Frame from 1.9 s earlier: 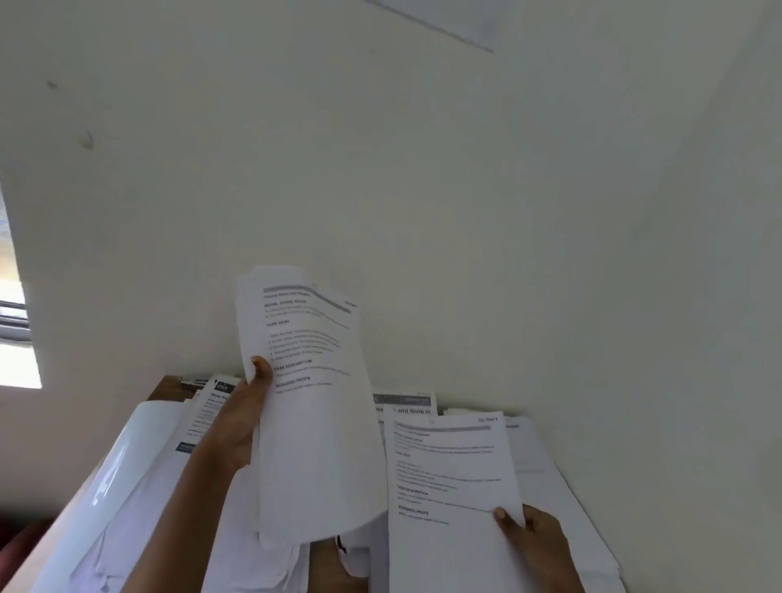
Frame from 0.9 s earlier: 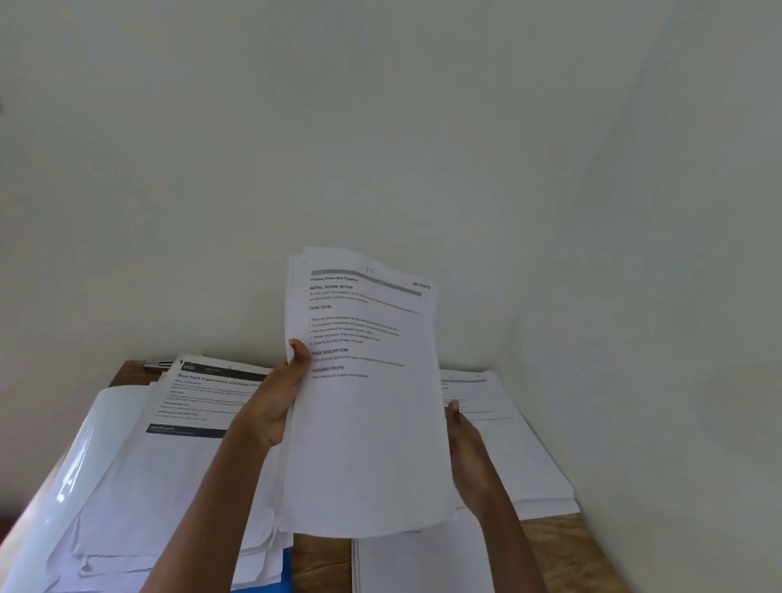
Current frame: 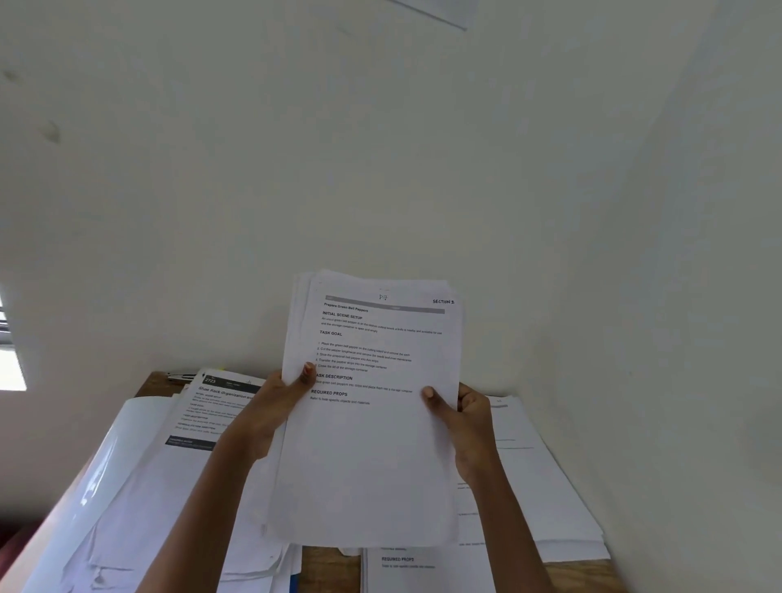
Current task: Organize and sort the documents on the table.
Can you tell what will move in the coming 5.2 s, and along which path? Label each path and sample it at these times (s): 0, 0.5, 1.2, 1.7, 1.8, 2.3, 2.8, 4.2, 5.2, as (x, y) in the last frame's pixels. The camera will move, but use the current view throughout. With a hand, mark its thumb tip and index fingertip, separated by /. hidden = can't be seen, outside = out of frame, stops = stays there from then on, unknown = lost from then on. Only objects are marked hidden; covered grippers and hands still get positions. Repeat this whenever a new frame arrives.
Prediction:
printed sheet with grey header and short list: (373, 413) (376, 404) (378, 399) (432, 437) (443, 459) (446, 576) outside outside hidden
printed sheet with grey header and long list: hidden hidden hidden (319, 384) (317, 381) (353, 374) (387, 409) (441, 482) hidden
printed sheet with grey header and handwritten label: hidden hidden hidden hidden hidden hidden hidden (300, 363) (408, 426)
left hand: (322, 373)/(333, 372) (323, 366)/(334, 364) (311, 357)/(327, 361) (300, 342)/(316, 341) (294, 326)/(313, 334) (302, 331)/(330, 331) (344, 355)/(361, 355) (251, 314)/(281, 321) (358, 353)/(376, 368)
right hand: (423, 388)/(426, 383) (428, 384)/(429, 373) (436, 389)/(424, 379) (465, 433)/(471, 433) (477, 464)/(481, 461) (491, 533)/(501, 516) (483, 446)/(461, 460) (497, 477)/(486, 490) (467, 410)/(452, 403)

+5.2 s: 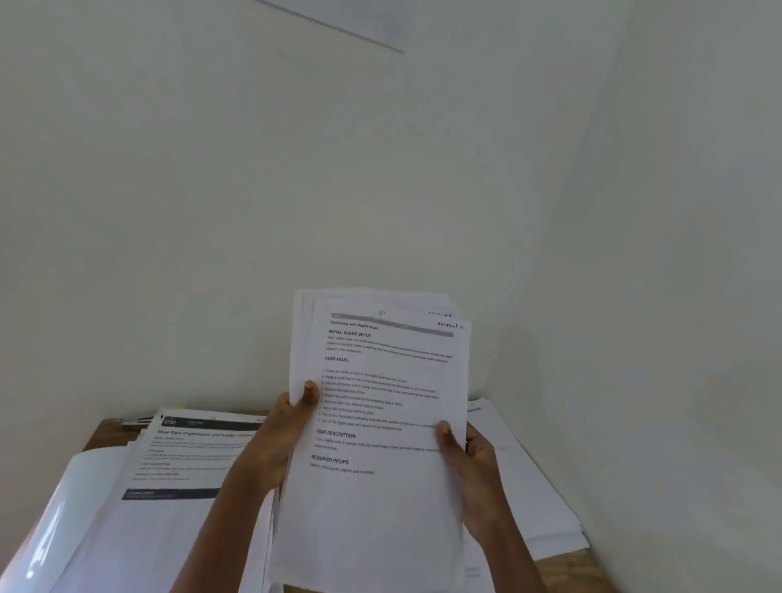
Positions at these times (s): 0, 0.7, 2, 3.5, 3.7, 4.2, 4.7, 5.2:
printed sheet with grey header and handwritten label: (381, 446) (356, 423) (485, 466) stops
printed sheet with dark header bar: hidden hidden (364, 390) (312, 400) (283, 405) (339, 399) (231, 465) (253, 433)
sheet with photos and QR code: hidden hidden hidden hidden hidden (9, 366) outside (107, 448)
left hand: (324, 378)/(345, 390) (290, 386)/(308, 380) (336, 362)/(344, 365) (239, 361)/(256, 372) (214, 377)/(232, 376) outside outside (9, 384)/(68, 375)
right hand: (438, 422)/(424, 416) (414, 397)/(402, 413) (529, 482)/(511, 440) (361, 360)/(369, 363) (342, 359)/(350, 369) (354, 423)/(354, 430) (285, 441)/(292, 437) (251, 464)/(289, 425)

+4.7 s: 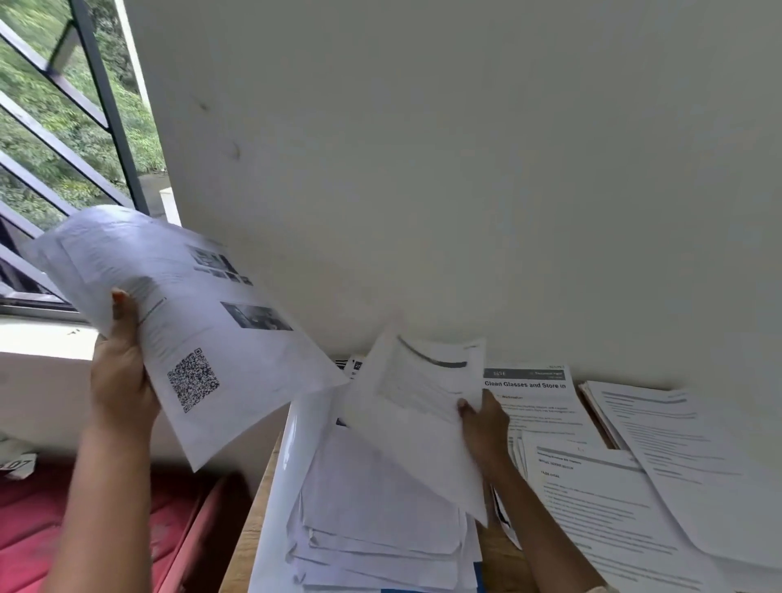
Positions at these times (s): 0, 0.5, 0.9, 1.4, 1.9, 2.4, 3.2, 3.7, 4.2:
printed sheet with dark header bar: (422, 416) (439, 390) (430, 408) (413, 442) stops
sheet with photos and QR code: (208, 324) (344, 386) (433, 391) (522, 384) (592, 372) (632, 374) (561, 440) (611, 432) (690, 477)
mostly blank sheet with thin grey header: hidden hidden hidden hidden hidden (498, 345) (422, 305) (424, 310) (545, 352)
left hand: (118, 285)/(153, 277) (289, 325)/(317, 321) (385, 342)/(389, 333) (442, 335)/(433, 337) (500, 333)/(477, 323) (463, 302)/(462, 304) (369, 288)/(366, 279) (366, 279)/(363, 275) (500, 301)/(501, 302)
right hand: (464, 402)/(468, 399) (433, 417)/(466, 387) (482, 363)/(475, 357) (558, 369)/(560, 357) (628, 370)/(605, 353) (680, 363)/(680, 368) (608, 418)/(605, 416) (666, 420)/(661, 419) (761, 497)/(751, 449)

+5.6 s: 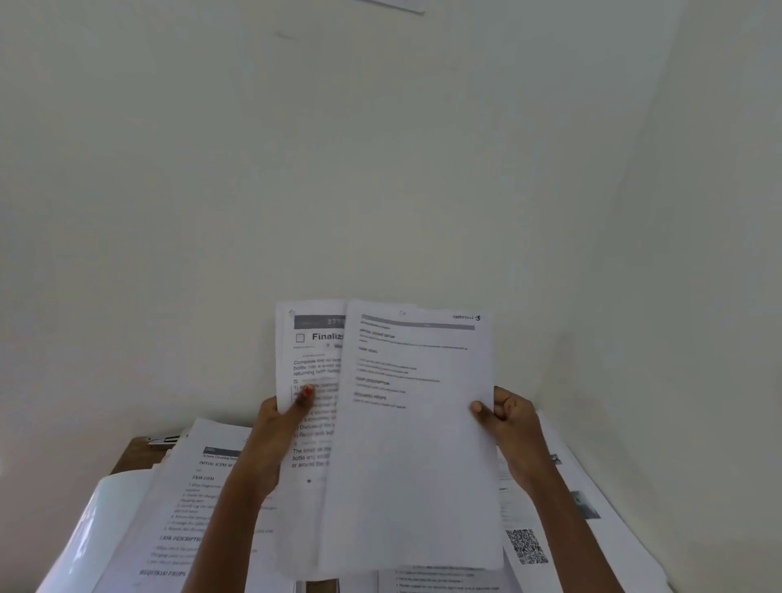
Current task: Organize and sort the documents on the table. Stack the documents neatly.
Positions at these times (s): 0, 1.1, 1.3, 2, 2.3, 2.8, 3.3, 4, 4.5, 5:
mostly blank sheet with thin grey header: (413, 434) (503, 449) (501, 451) (420, 461) (440, 495) hidden hidden hidden hidden hidden
Finalize Oil Bottle Refill sheet: (308, 428) (214, 391) (232, 401) (306, 401) (338, 405) (374, 416) (410, 477) outside hidden hidden
printed sheet with dark header and paragraphs: hidden hidden hidden hidden hidden (287, 389) (269, 396) (396, 482) (402, 504) (394, 499)
left hand: (318, 384)/(328, 391) (157, 362)/(188, 351) (178, 366)/(207, 358) (263, 373)/(287, 370) (307, 379)/(319, 382) (297, 380)/(317, 384) (225, 360)/(258, 358) (355, 459)/(351, 451) (365, 470)/(328, 429) outside
right hand: (463, 396)/(470, 406) (532, 463)/(532, 455) (518, 462)/(522, 447) (431, 465)/(447, 436) (404, 395)/(389, 402) (433, 390)/(433, 380) (448, 453)/(450, 454) (472, 428)/(453, 441) (458, 485)/(455, 471) outside

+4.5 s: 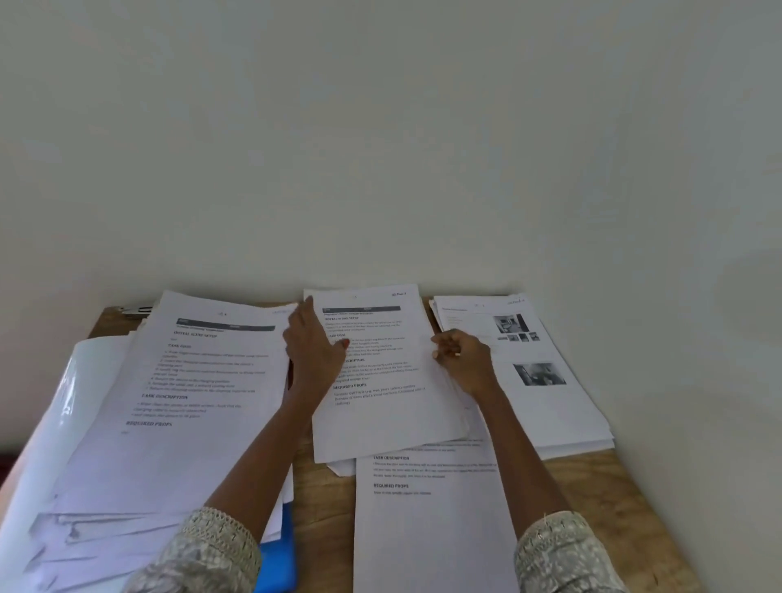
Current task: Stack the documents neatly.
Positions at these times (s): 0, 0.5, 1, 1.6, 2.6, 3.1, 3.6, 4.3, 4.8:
printed sheet with dark header and paragraphs: (381, 370) (374, 366) (374, 366) (374, 366) (372, 365) (367, 358) (371, 359) (413, 440) (413, 440)
stack of printed sheets with grey headers: hidden (448, 520) (460, 532) (464, 492) hidden hidden (604, 506) (455, 355) (438, 261)
left hand: (346, 341)/(308, 303) (387, 449)/(356, 443) (407, 498)/(372, 452) (403, 497)/(367, 449) (365, 451)/(375, 395) (336, 405)/(371, 383) (337, 413)/(370, 386) (378, 354)/(390, 343) (401, 292)/(380, 264)
right hand: (435, 356)/(434, 344) (502, 469)/(524, 478) (489, 497)/(516, 517) (504, 464)/(515, 486) unknown

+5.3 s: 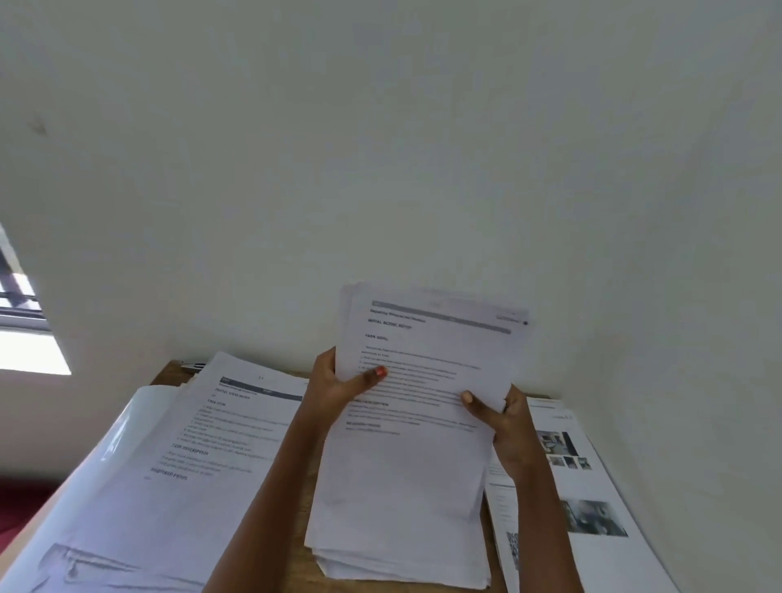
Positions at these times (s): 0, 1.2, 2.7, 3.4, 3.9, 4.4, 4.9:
stack of printed sheets with grey headers: (418, 410) (426, 401) (413, 386) (383, 483) (375, 485) stops
left hand: (398, 373)/(378, 352) (396, 389)/(390, 367) (384, 401)/(368, 371) (360, 484)/(315, 411) (351, 440)/(316, 371) (348, 448)/(308, 381) (352, 444)/(310, 380)
right hand: (462, 395)/(467, 372) (456, 417)/(474, 385) (445, 417)/(447, 406) (431, 450)/(437, 439) (428, 444)/(433, 434) (441, 394)/(449, 389) (457, 410)/(463, 405)

